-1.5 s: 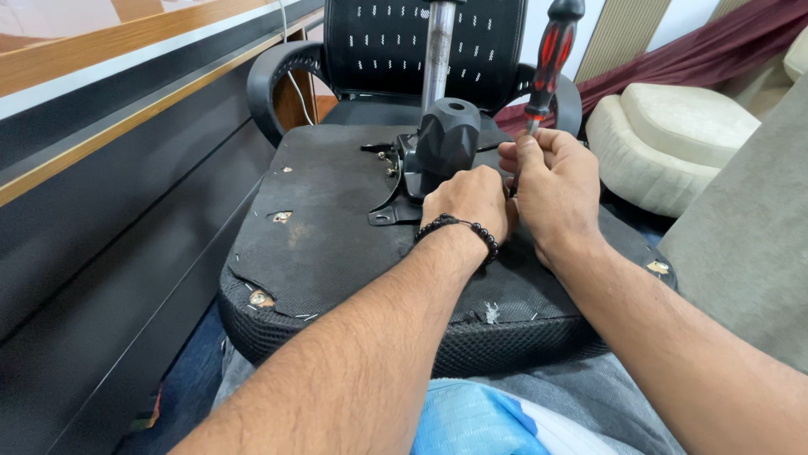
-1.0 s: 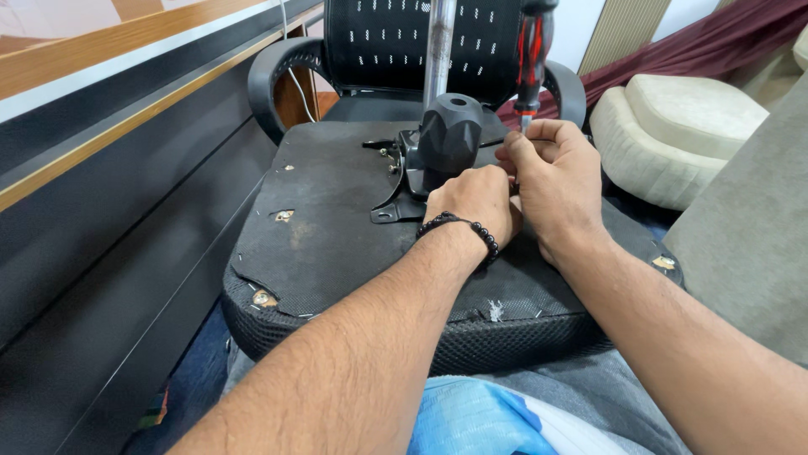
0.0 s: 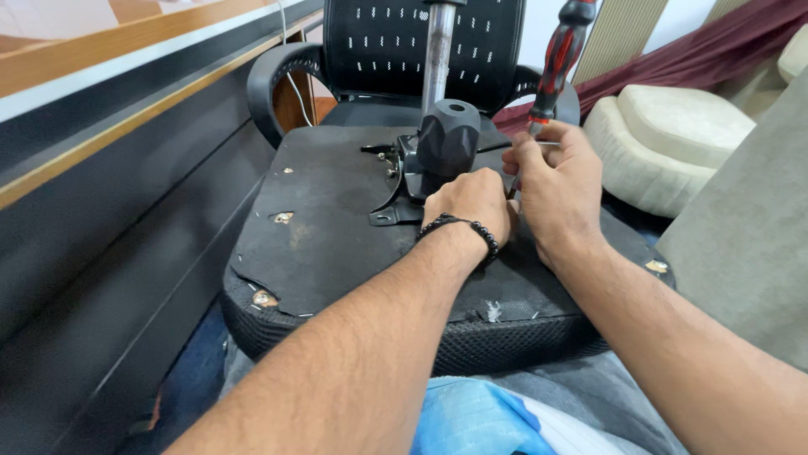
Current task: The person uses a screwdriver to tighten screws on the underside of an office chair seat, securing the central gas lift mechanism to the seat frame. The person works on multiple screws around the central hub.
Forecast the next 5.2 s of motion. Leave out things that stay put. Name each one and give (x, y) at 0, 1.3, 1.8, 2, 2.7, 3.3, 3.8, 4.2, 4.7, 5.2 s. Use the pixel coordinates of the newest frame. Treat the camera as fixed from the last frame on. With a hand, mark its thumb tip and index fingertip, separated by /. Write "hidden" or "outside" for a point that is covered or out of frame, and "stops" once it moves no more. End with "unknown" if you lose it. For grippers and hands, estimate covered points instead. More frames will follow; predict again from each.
red and black screwdriver: (544, 104) (534, 108) (554, 111) (553, 108) (551, 123) (570, 132) (537, 136) (554, 144) (550, 142) (647, 150)
silver screw: hidden hidden hidden hidden hidden (482, 222) (444, 207) (462, 237) (515, 209) (548, 211)
left hand: (515, 207)/(495, 202) (511, 199)/(493, 199) (515, 213)/(508, 205) (510, 217)/(500, 209) (493, 226)/(484, 219) (367, 179)/(370, 176) (378, 200)/(376, 195) (391, 214)/(384, 197) (387, 215)/(394, 194) (386, 215)/(384, 202)
right hand: (521, 139)/(528, 133) (522, 137)/(505, 140) (536, 141)/(520, 143) (535, 139)/(519, 142) (513, 130)/(531, 119) (579, 98)/(549, 117) (546, 103)/(518, 123) (530, 109)/(536, 134) (561, 107)/(541, 128) (674, 120)/(654, 133)

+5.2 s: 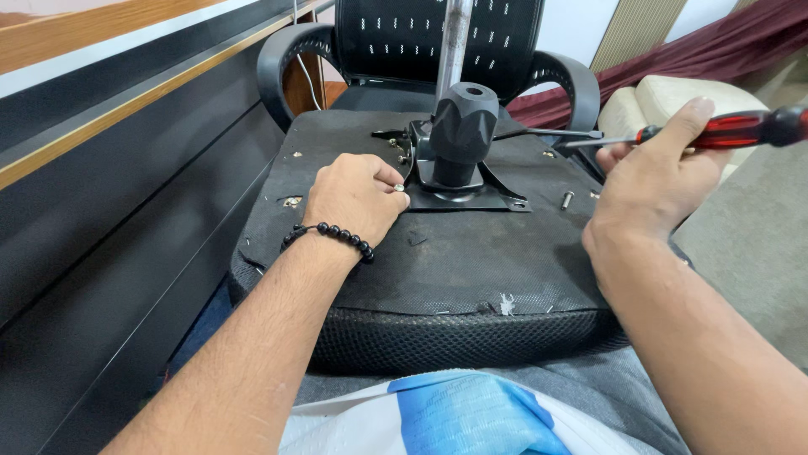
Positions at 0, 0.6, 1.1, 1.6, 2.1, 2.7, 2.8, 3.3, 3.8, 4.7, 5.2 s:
red and black screwdriver: (675, 135) (597, 146) (570, 137) (583, 145) (614, 126) (508, 126) (493, 120) (512, 122) (496, 122) (422, 95) (432, 94)
silver screw: (567, 200) (549, 197) (527, 195) (515, 198) stops
left hand: (399, 201)/(397, 187) (404, 200)/(404, 191) (404, 197)/(404, 191) (403, 198)/(403, 192) (397, 198)/(405, 181) (382, 189)/(403, 178) (389, 194)/(399, 182) (397, 196)/(410, 184) (404, 199)/(409, 187) (399, 188)/(400, 183) (401, 188)/(407, 191)
right hand: (707, 102)/(683, 117) (602, 120)/(594, 133) (571, 112)/(562, 124) (589, 122)/(575, 141) (643, 89)/(606, 118) (517, 94)/(500, 115) (500, 87)/(481, 111) (524, 86)/(508, 110) (489, 97)/(486, 118) (403, 131)/(387, 126) (414, 135)/(395, 139)

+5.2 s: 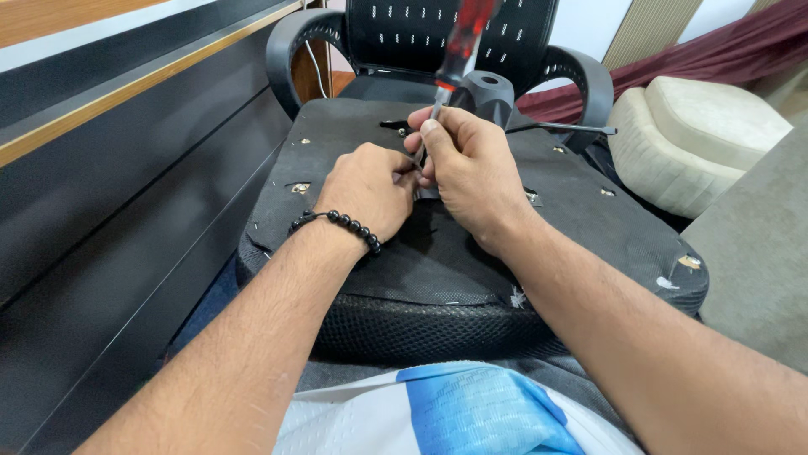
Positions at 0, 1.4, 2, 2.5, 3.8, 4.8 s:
red and black screwdriver: (447, 81) (453, 85) (455, 85) (428, 72) (428, 72) (449, 79)
right hand: (427, 122)/(407, 126) (427, 129)/(415, 129) (423, 130)/(411, 128) stops

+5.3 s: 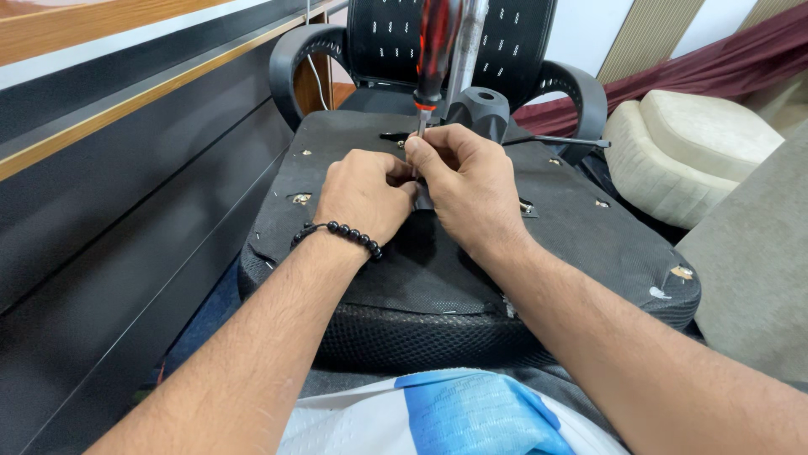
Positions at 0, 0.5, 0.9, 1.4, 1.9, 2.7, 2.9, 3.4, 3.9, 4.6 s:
red and black screwdriver: (428, 91) (422, 86) (457, 98) (453, 96) (466, 109) (455, 99) (449, 96) (489, 113) (489, 113) (477, 114)
left hand: (416, 188)/(411, 177) (434, 195)/(411, 190) (416, 190)/(406, 177) (407, 201)/(406, 179) (398, 194)/(408, 180) (410, 194)/(406, 184) (411, 194)/(406, 180) (401, 188)/(399, 188) (412, 189)/(404, 191) (421, 199)/(411, 189)
right hand: (418, 144)/(414, 152) (417, 147)/(414, 152) (418, 144)/(421, 147) (418, 145)/(423, 154) (415, 145)/(423, 158) (412, 139)/(421, 162) (410, 139)/(424, 164) (440, 130)/(446, 157) (438, 137)/(442, 165) (424, 139)/(430, 161)

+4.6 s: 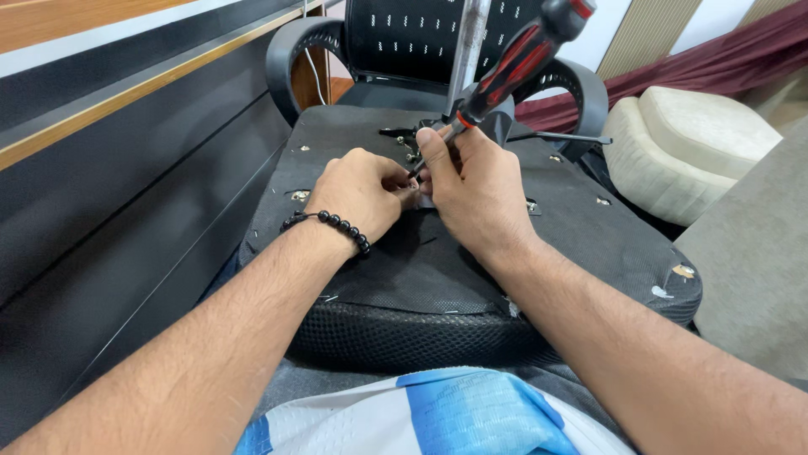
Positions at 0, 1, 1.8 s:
red and black screwdriver: (475, 107) (458, 95) (465, 111)
right hand: (421, 133)/(427, 156) (415, 130)/(425, 159) (420, 107)/(455, 80)

